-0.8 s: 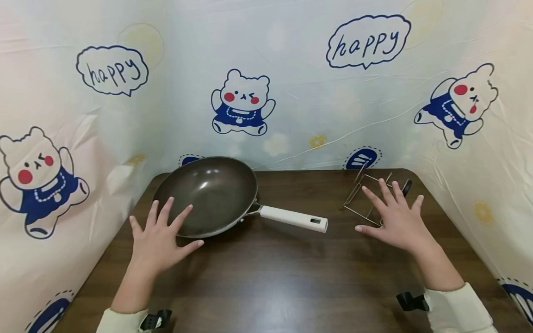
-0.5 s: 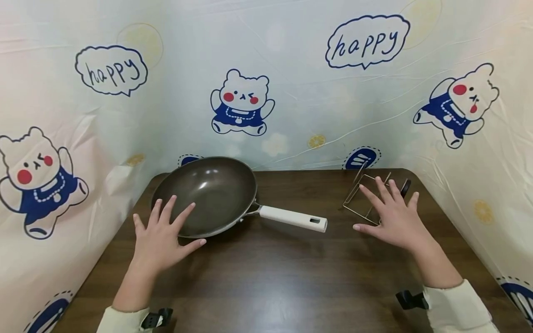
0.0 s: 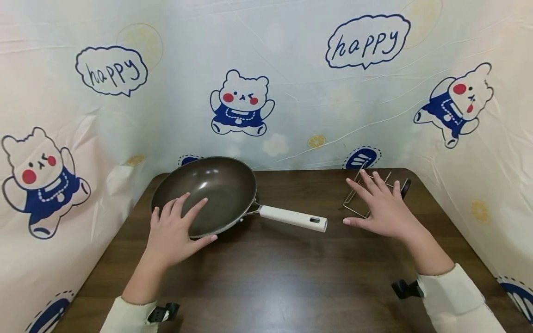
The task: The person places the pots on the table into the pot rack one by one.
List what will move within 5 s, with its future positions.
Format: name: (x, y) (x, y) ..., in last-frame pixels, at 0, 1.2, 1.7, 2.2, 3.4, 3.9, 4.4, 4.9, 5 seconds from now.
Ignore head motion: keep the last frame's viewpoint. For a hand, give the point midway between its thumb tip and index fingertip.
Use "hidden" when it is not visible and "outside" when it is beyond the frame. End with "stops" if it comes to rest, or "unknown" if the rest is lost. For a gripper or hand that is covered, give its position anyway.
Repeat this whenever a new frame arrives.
wok with white handle: (207, 196) (207, 196) (207, 196) (207, 196) (209, 195) (209, 197) (205, 194) (214, 173) (216, 170)
left hand: (202, 219) (243, 223) (262, 238) (273, 233) (268, 223) (267, 231) (262, 235) stops
right hand: (339, 200) (317, 207) (310, 212) (306, 216) (299, 239) (296, 250) (289, 258) (275, 265) (275, 266)

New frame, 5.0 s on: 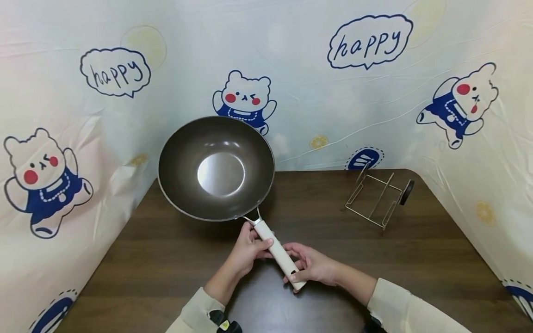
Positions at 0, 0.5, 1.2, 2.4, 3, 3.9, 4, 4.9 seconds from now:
wok with white handle: (218, 170) (223, 159) (235, 140) (283, 132) (311, 126) (367, 119) (375, 120) (401, 148)
left hand: (260, 234) (261, 232) (264, 229) (277, 228) (291, 224) (317, 220) (320, 221) (334, 227)
right hand: (276, 267) (274, 267) (271, 264) (275, 260) (284, 257) (302, 250) (304, 250) (313, 251)

